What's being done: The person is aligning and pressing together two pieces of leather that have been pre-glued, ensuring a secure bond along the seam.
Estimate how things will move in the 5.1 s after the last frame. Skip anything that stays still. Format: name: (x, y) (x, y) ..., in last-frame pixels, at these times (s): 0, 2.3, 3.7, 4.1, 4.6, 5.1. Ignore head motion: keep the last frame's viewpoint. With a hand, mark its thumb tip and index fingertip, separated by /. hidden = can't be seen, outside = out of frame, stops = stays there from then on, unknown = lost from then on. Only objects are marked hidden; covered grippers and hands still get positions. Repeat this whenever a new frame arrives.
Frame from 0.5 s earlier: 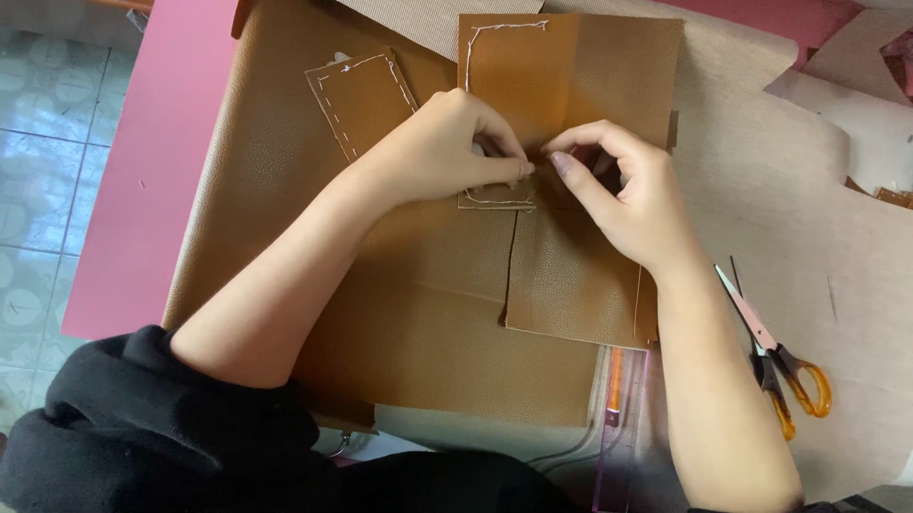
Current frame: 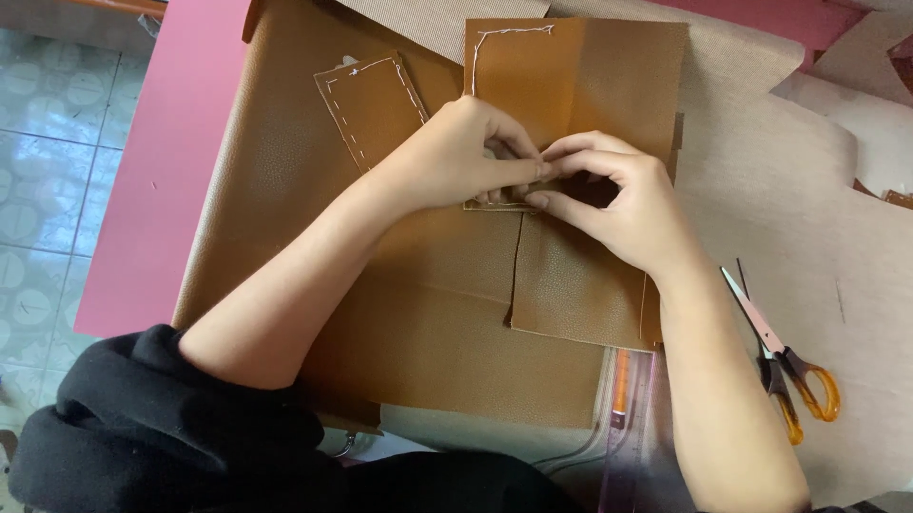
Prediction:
left hand: (550, 173)/(538, 188) outside/(455, 8) (545, 209)/(542, 197) (512, 178)/(493, 154) (505, 134)/(475, 121) (550, 189)/(547, 171)

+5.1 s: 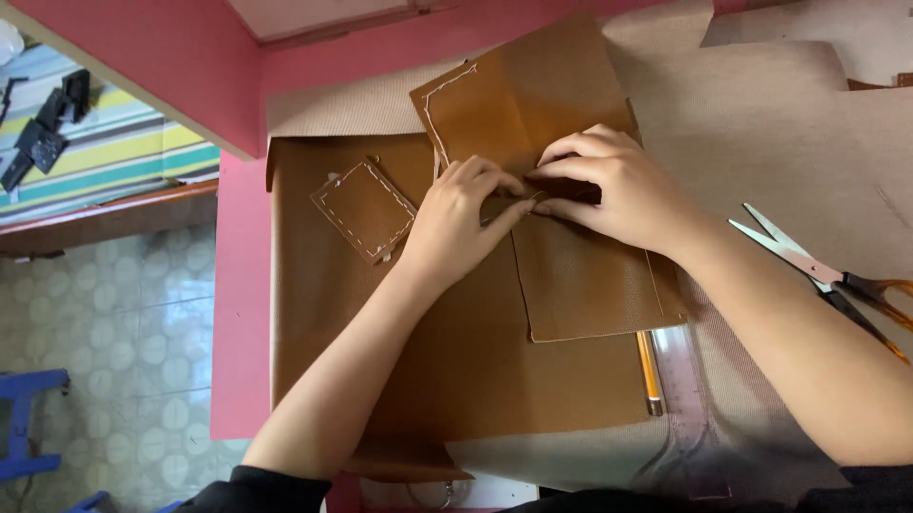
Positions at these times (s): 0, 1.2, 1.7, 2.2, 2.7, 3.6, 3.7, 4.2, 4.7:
left hand: (525, 206)/(519, 192) (524, 200)/(523, 193) (524, 198)/(524, 190) (526, 198)/(525, 191) (523, 195)/(524, 188) (508, 196)/(518, 179) (504, 199)/(518, 191) (509, 205)/(523, 203) (518, 203)/(516, 203)
right hand: (537, 208)/(539, 177) (544, 183)/(539, 178) (539, 192)/(525, 171) stops

